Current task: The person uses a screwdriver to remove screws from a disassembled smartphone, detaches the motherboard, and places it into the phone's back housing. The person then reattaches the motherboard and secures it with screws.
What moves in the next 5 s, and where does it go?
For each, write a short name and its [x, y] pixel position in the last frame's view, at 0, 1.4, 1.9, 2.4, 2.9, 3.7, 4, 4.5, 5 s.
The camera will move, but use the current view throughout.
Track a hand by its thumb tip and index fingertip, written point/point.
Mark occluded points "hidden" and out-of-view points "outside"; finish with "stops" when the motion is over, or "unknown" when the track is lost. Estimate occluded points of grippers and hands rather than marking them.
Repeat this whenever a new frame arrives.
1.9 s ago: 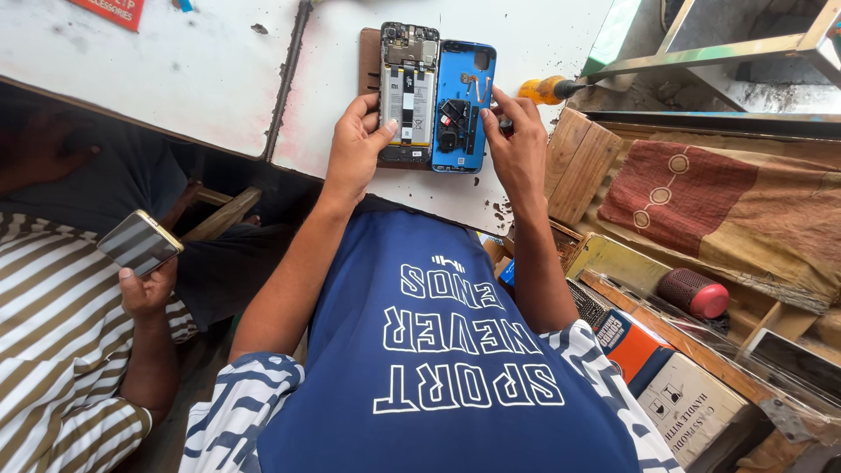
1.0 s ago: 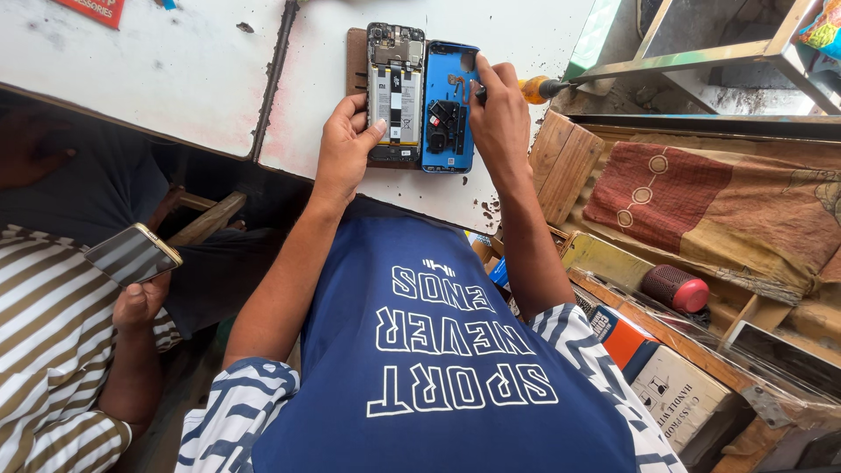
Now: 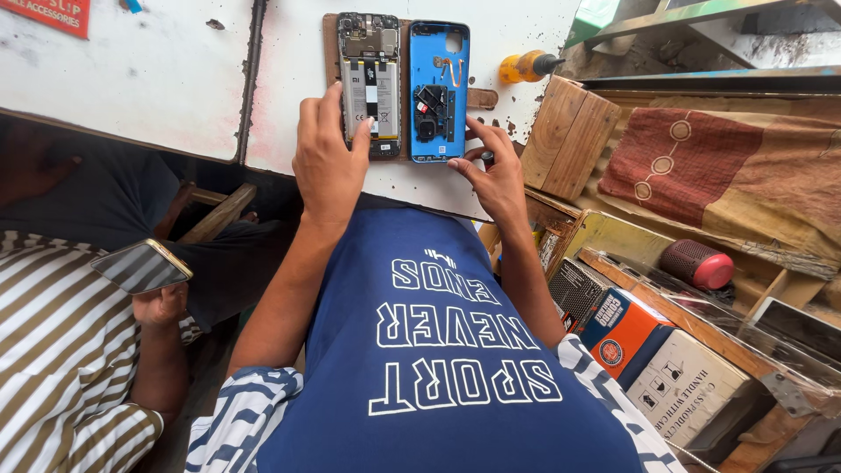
blue phone back housing: [438, 92] [439, 88] [438, 84] [440, 79] [437, 80] [444, 72] [438, 81] [426, 81] [431, 80]
red-handled screwdriver: [485, 156] [470, 140] [469, 140] [480, 137] [471, 121] [475, 116] [471, 120] stops
left hand: [378, 129]/[349, 89] [417, 156]/[412, 113] [411, 151]/[410, 108] [415, 145]/[412, 101] [419, 150]/[415, 104] [422, 146]/[417, 99] [429, 144]/[425, 98] [346, 93]/[351, 82] [345, 109]/[334, 86]
right hand: [447, 167]/[464, 115] [447, 157]/[465, 128] [448, 152]/[463, 124] [454, 150]/[468, 121] [452, 151]/[471, 115] [455, 144]/[474, 112] [452, 148]/[470, 117] [439, 150]/[457, 117] [442, 149]/[462, 117]

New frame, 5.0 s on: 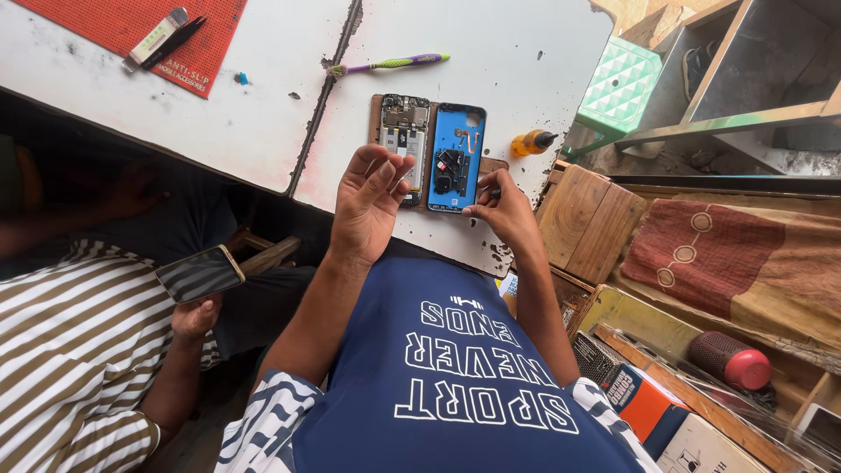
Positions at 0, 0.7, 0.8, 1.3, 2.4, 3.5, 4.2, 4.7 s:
red-handled screwdriver: [490, 194] [506, 195] [493, 198] [442, 201] [427, 214] [432, 210] [429, 203] [423, 204]
left hand: [387, 169]/[381, 153] [383, 189]/[374, 169] [392, 200]/[378, 174] [409, 218]/[391, 193] [411, 216]/[391, 191] [411, 216]/[392, 191] [411, 216]/[394, 194] [416, 218]/[407, 206]
right hand: [461, 214]/[480, 189] [495, 197]/[515, 156] [486, 199]/[508, 167] [432, 208]/[460, 200] [425, 226]/[450, 218] [423, 227]/[450, 209] [432, 215]/[449, 202] [434, 211]/[442, 201]

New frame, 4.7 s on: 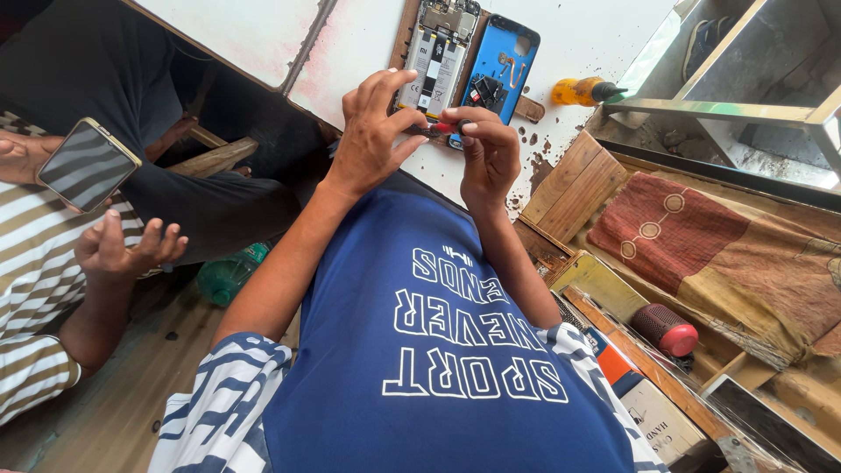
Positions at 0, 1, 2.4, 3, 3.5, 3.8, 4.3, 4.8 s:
red-handled screwdriver: [445, 127] [470, 127] [474, 133] [463, 136] [463, 133] [455, 135] [452, 134] [459, 129]
left hand: [425, 144]/[419, 128] [422, 138]/[420, 129] [420, 120]/[413, 112] [354, 58]/[350, 49] stops
right hand: [456, 138]/[468, 128] [485, 134]/[500, 127] [466, 138]/[497, 133] [458, 145]/[483, 134] [467, 150]/[484, 136] [460, 151]/[472, 138] [457, 150]/[471, 135] [464, 143]/[481, 129]

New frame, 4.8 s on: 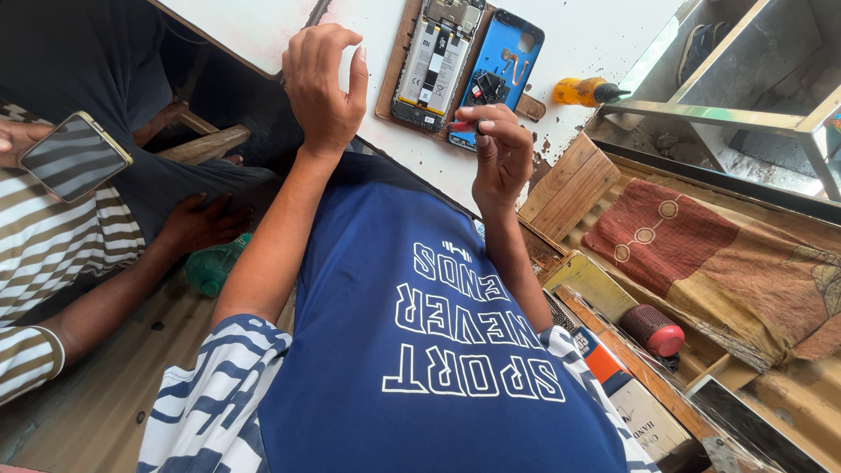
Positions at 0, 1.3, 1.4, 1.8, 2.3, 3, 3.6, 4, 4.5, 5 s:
red-handled screwdriver: [463, 126] [418, 89] [418, 88] [425, 92] [425, 93] [419, 101] [411, 91] [419, 82] [416, 92] [418, 90]
right hand: [467, 140]/[485, 127] [438, 91]/[445, 79] [438, 91]/[443, 78] [420, 99]/[448, 86] [423, 99]/[449, 88] [417, 111]/[437, 99] [424, 99]/[432, 83] [427, 101]/[440, 71] [419, 107]/[435, 88] [427, 106]/[442, 85]

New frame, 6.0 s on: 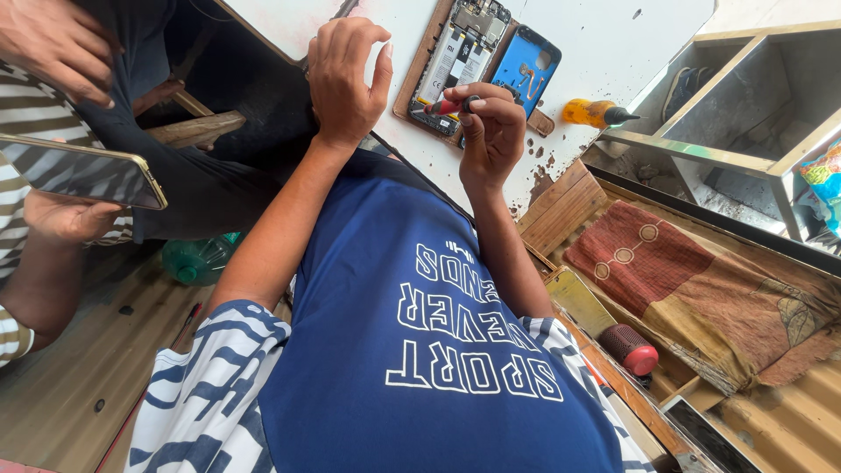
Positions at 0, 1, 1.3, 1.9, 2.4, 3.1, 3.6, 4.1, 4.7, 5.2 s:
red-handled screwdriver: [448, 106] [442, 107] [433, 115] [436, 107] [437, 107] [441, 112] [441, 109] [464, 115] [453, 123] [455, 124]
right hand: [467, 114]/[477, 105] [441, 123]/[466, 107] [430, 128]/[452, 112] [447, 120]/[457, 105] [445, 117]/[459, 105] [446, 120]/[463, 110] [450, 115]/[465, 106] [482, 120]/[497, 113] [456, 135]/[477, 126] [452, 137]/[476, 123]

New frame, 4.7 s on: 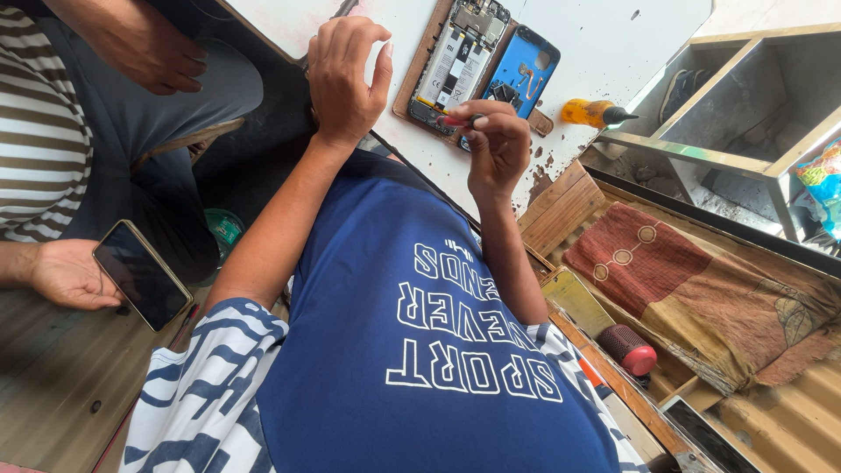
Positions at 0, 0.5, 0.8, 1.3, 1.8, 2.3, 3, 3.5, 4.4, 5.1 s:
red-handled screwdriver: [456, 121] [458, 122] [457, 119] [453, 119] [453, 119] [455, 115] [493, 119] [504, 130] [485, 150] [492, 162]
left hand: [388, 44]/[385, 37] [387, 44]/[384, 37] [388, 43]/[384, 36] [388, 43]/[384, 36] [388, 42]/[384, 35] [389, 41]/[386, 33] [410, 65]/[408, 52] [431, 132]/[438, 107] [419, 115]/[432, 99] [418, 117]/[432, 103]
right hand: [459, 133]/[480, 124] [455, 134]/[478, 122] [465, 132]/[479, 122] [465, 131]/[479, 117] [456, 132]/[475, 121] [466, 128]/[480, 115] [510, 124]/[529, 116] [504, 132]/[521, 115] [473, 128]/[456, 125] [467, 147]/[467, 135]

